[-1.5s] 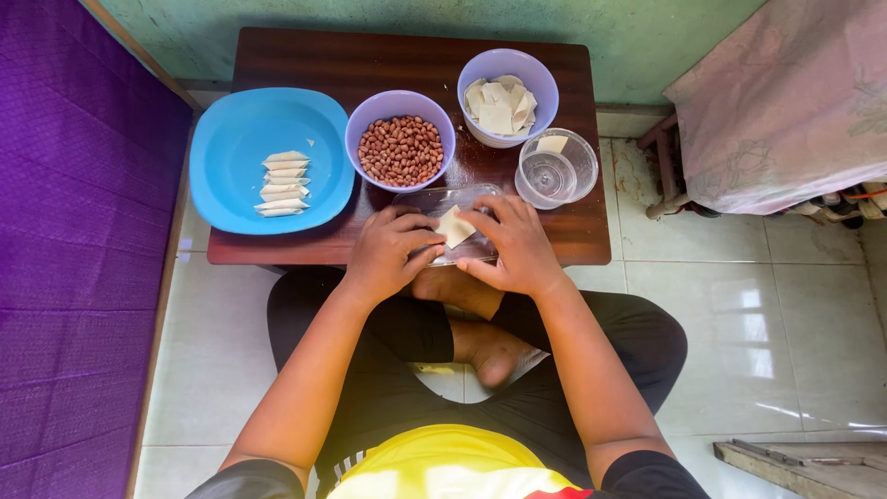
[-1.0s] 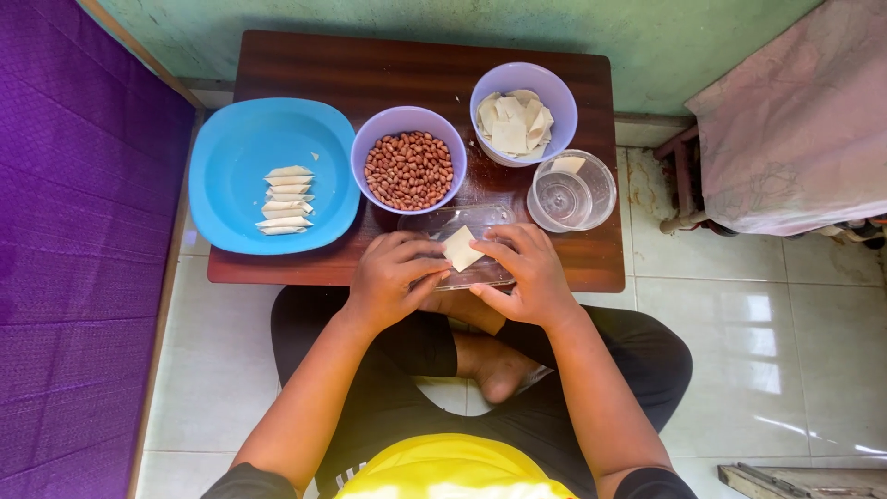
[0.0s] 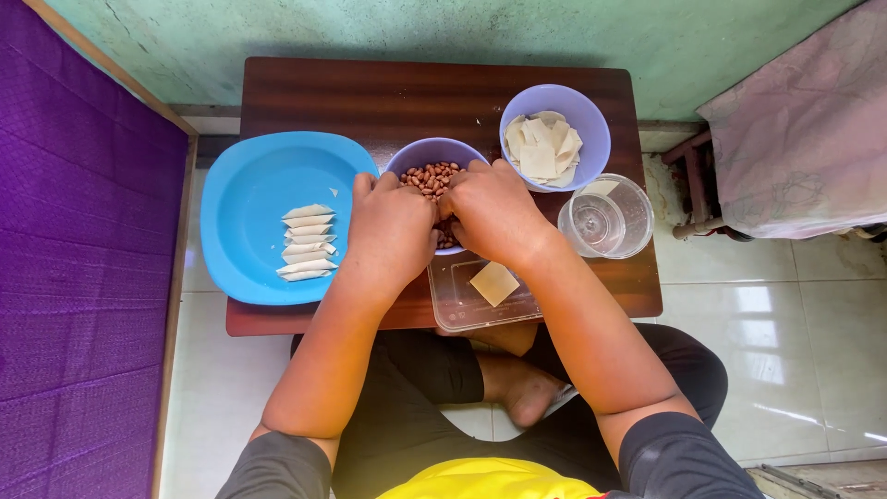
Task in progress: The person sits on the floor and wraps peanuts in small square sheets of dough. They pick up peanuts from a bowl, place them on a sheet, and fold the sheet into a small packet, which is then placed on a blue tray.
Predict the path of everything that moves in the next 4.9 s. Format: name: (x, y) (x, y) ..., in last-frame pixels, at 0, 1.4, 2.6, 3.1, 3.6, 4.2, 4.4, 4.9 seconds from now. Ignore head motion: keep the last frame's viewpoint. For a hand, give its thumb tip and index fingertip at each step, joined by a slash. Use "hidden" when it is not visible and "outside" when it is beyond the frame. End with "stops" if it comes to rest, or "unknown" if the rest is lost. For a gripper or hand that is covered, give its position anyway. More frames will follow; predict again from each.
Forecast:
left hand: (427, 231)/(422, 224) (410, 216)/(428, 198) (418, 217)/(432, 198) (419, 213)/(433, 198) (416, 208)/(433, 198) (428, 209)/(440, 193) (431, 208)/(438, 191) (446, 227)/(449, 218)
right hand: (455, 228)/(454, 214) (457, 224)/(450, 202) (450, 221)/(450, 206) (450, 221)/(452, 214) (449, 215)/(456, 212) (449, 211)/(453, 201) (446, 206)/(454, 195) (456, 231)/(467, 217)

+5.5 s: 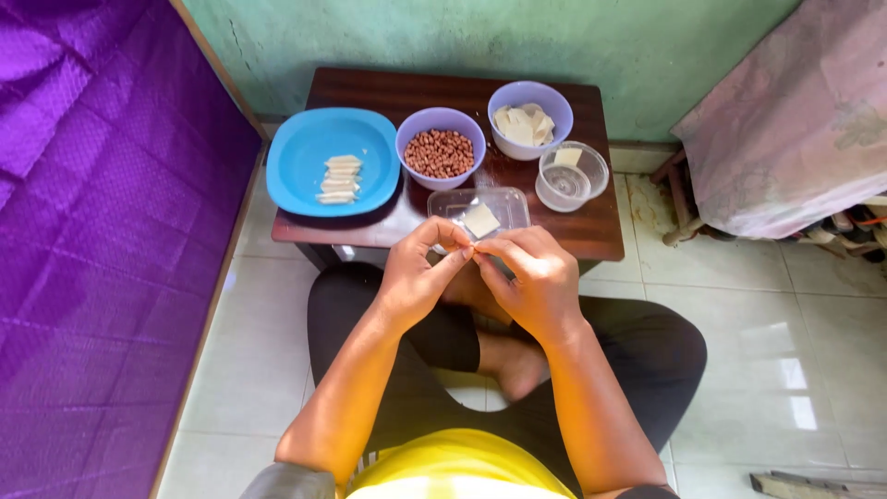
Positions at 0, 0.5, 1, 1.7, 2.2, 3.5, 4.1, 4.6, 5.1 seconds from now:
pinch of reddish peanuts: (471, 249) (502, 297) (502, 257) (502, 218) (494, 223) stops
left hand: (470, 253)/(468, 247) (500, 298)/(502, 294) (475, 239)/(477, 229) (478, 236)/(485, 225) (484, 237)/(481, 223) (487, 226)/(487, 224) stops
right hand: (482, 251)/(481, 247) (514, 298)/(512, 292) (559, 228)/(560, 222) (510, 217)/(507, 214) (504, 219)/(503, 219) stops

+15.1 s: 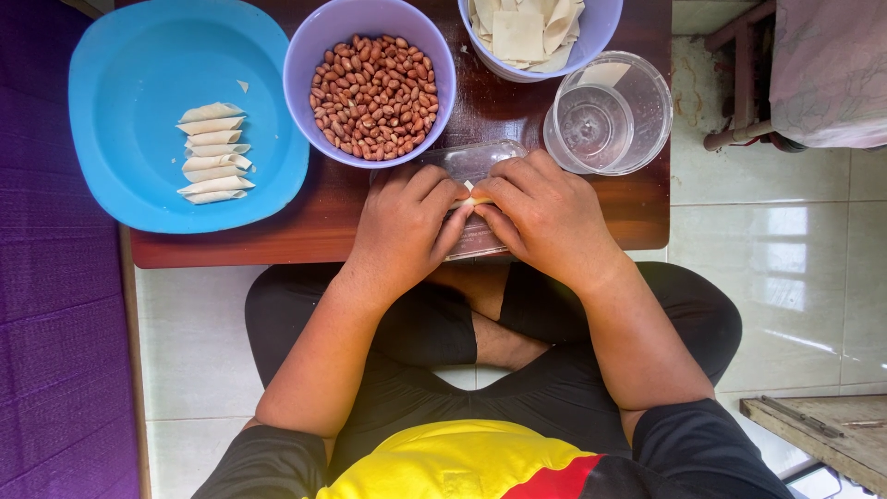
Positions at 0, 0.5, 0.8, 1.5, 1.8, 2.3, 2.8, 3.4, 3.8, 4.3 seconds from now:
small square dough sheet: (471, 197) (475, 205) (476, 210) (461, 212) (462, 211) (466, 213) (466, 214) (471, 213) (467, 216) (499, 183)
left hand: (463, 207)/(459, 197) (466, 211)/(461, 204) (468, 215)/(461, 209) (469, 217)/(461, 209) (468, 216)/(463, 208) (469, 217)/(464, 213) (473, 217)/(468, 214) (489, 229)/(481, 179) (478, 228)/(474, 210) (500, 194)/(514, 166)
right hand: (484, 207)/(487, 196) (482, 202)/(486, 198) (483, 203)/(487, 202) (480, 203)/(487, 206) (481, 201)/(485, 207) (481, 203)/(485, 206) (482, 205)/(485, 206) (490, 200)/(492, 205) (490, 207)/(496, 208) (558, 162)/(582, 149)

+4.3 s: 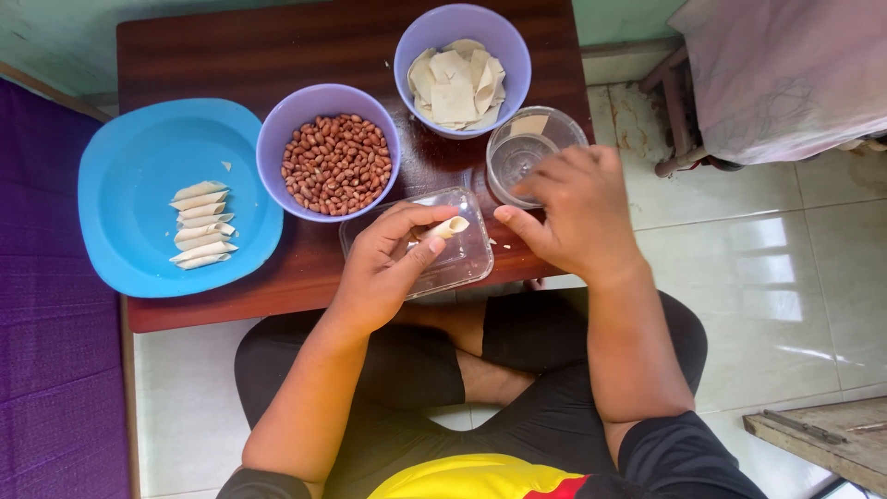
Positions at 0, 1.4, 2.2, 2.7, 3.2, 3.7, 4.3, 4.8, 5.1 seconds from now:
small square dough sheet: (443, 231) (428, 229) (428, 260) (424, 262) (428, 261) stops
left hand: (446, 241)/(454, 217) (449, 244)/(432, 223) (438, 250)/(418, 252) (434, 252)/(416, 259) (436, 254)/(419, 259) stops
right hand: (492, 209)/(517, 195) (459, 279)/(448, 236) (454, 306)/(441, 249) (457, 318)/(440, 263) (455, 319)/(438, 260) (459, 309)/(447, 249) (460, 311)/(447, 254) (458, 326)/(442, 274) (456, 326)/(440, 271)

